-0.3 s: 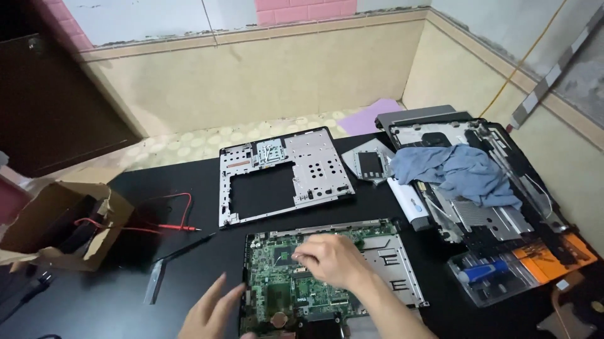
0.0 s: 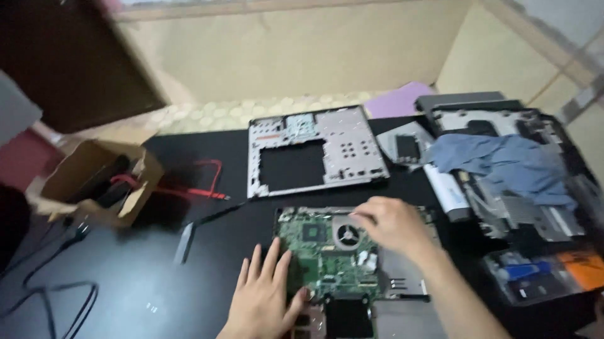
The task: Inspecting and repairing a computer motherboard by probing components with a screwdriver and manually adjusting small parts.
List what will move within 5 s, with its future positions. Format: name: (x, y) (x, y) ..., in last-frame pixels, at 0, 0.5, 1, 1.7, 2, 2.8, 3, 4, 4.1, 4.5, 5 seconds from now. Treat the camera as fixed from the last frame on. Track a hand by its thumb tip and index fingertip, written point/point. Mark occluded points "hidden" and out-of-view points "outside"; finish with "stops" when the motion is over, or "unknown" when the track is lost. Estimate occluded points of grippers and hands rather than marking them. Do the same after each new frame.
laptop base with green motherboard: (354, 278) (336, 268) (327, 264) (321, 265) stops
metal tweezers: hidden (410, 230) (415, 256) (324, 282) (317, 291) (305, 258) (307, 234) (307, 233) (308, 235) (317, 239) (322, 242)
red multimeter probe: (208, 194) (208, 194) (208, 194) (208, 194) (208, 194) (208, 194) (208, 194) (208, 194) (208, 194) (219, 210) (221, 210)
thin bent silver wire: hidden hidden hidden (305, 301) (280, 273) (234, 220) stops
left hand: (306, 293)/(289, 253) (266, 275)/(260, 243) (235, 273)/(255, 232) (298, 305)/(298, 272) (276, 302)/(284, 294) (297, 277)/(294, 251) (296, 238)/(294, 236) (226, 206)/(227, 190) (222, 210)/(224, 193) (214, 208)/(221, 203) (221, 210)/(221, 208)
right hand: (352, 220)/(352, 218) (397, 235)/(399, 229) (409, 255)/(417, 263) (323, 286)/(321, 281) (313, 299)/(310, 281) (299, 268)/(290, 235) (300, 247)/(288, 208) (294, 233)/(288, 226) (294, 236)/(288, 229) (302, 243)/(297, 241) (312, 253)/(306, 251)

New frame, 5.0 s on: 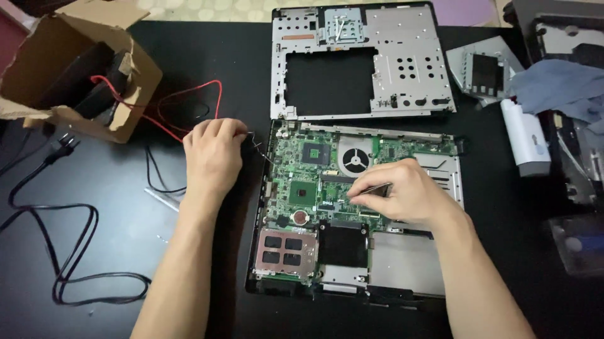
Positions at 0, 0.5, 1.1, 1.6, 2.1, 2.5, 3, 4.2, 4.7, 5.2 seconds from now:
red multimeter probe: (238, 133) (242, 134) (224, 135) stops
black multimeter probe: (238, 142) (238, 142) (238, 142) (245, 167) (300, 201) (252, 184) (209, 169) stops
thin bent silver wire: (260, 150) (260, 150) (260, 150) (260, 150) (260, 150) (260, 150) (260, 150) hidden (340, 191) (333, 191)
left hand: (239, 135)/(240, 132) (243, 140)/(243, 131) (129, 241)/(150, 229) (235, 180)/(233, 166) (286, 201)/(298, 194) (279, 191)/(289, 183) (259, 170)/(251, 158) (288, 172)/(297, 144) (339, 173)/(340, 169) (334, 176)/(331, 173)

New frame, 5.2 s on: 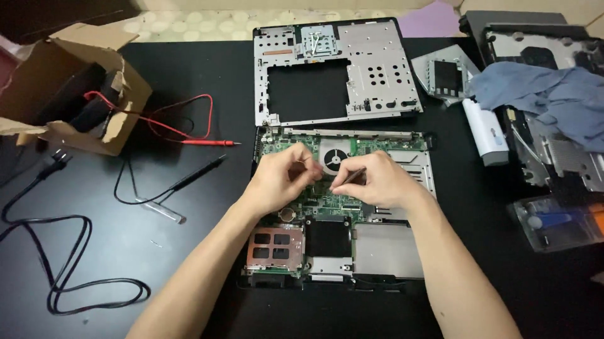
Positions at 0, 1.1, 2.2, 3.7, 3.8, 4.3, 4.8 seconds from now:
blue-handled screwdriver: hidden (585, 223) hidden (274, 167) (279, 168) (268, 171) (277, 172)
thin bent silver wire: (314, 186) hidden (211, 186) stops
left hand: (314, 172)/(311, 169) (239, 158)/(237, 147) (598, 271)/(594, 263) (273, 144)/(269, 158) (281, 148)/(279, 162) (268, 146)/(269, 164) (277, 149)/(276, 168)

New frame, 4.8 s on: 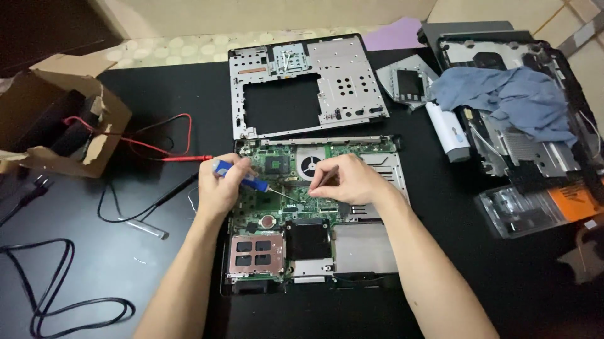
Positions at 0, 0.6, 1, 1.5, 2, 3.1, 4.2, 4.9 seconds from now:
metal tweezers: (326, 180) (324, 181) (325, 181) (322, 183) (322, 184) (292, 154) (315, 178) (295, 180)
blue-handled screwdriver: (249, 181) (244, 179) (241, 179) (253, 177) (299, 261) (222, 138) (218, 155) (220, 162)
left hand: (248, 160)/(249, 177) (244, 158)/(245, 176) (240, 157)/(242, 175) (269, 165)/(264, 178) (319, 240)/(300, 241) (209, 131)/(225, 126) (219, 145)/(231, 157) (227, 154)/(230, 169)
right hand: (313, 196)/(311, 190) (312, 197)/(310, 191) (312, 197)/(310, 194) (310, 197)/(311, 195) (310, 197)/(313, 195) (277, 170)/(280, 157) (303, 178)/(302, 183) (299, 189)/(300, 189)

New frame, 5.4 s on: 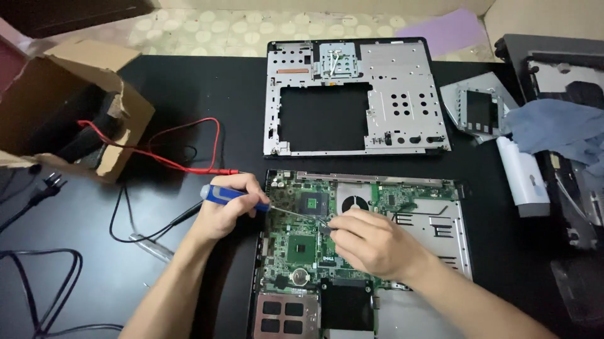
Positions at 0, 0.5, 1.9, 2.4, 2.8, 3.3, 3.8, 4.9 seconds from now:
metal tweezers: (330, 227) (330, 225) (349, 224) stops
right hand: (332, 237)/(334, 241) (331, 233)/(333, 239) (339, 227)/(341, 230) (341, 224)/(343, 229) (341, 226)/(344, 235) (342, 228)/(349, 237) (343, 228)/(353, 238) (338, 224)/(353, 240)

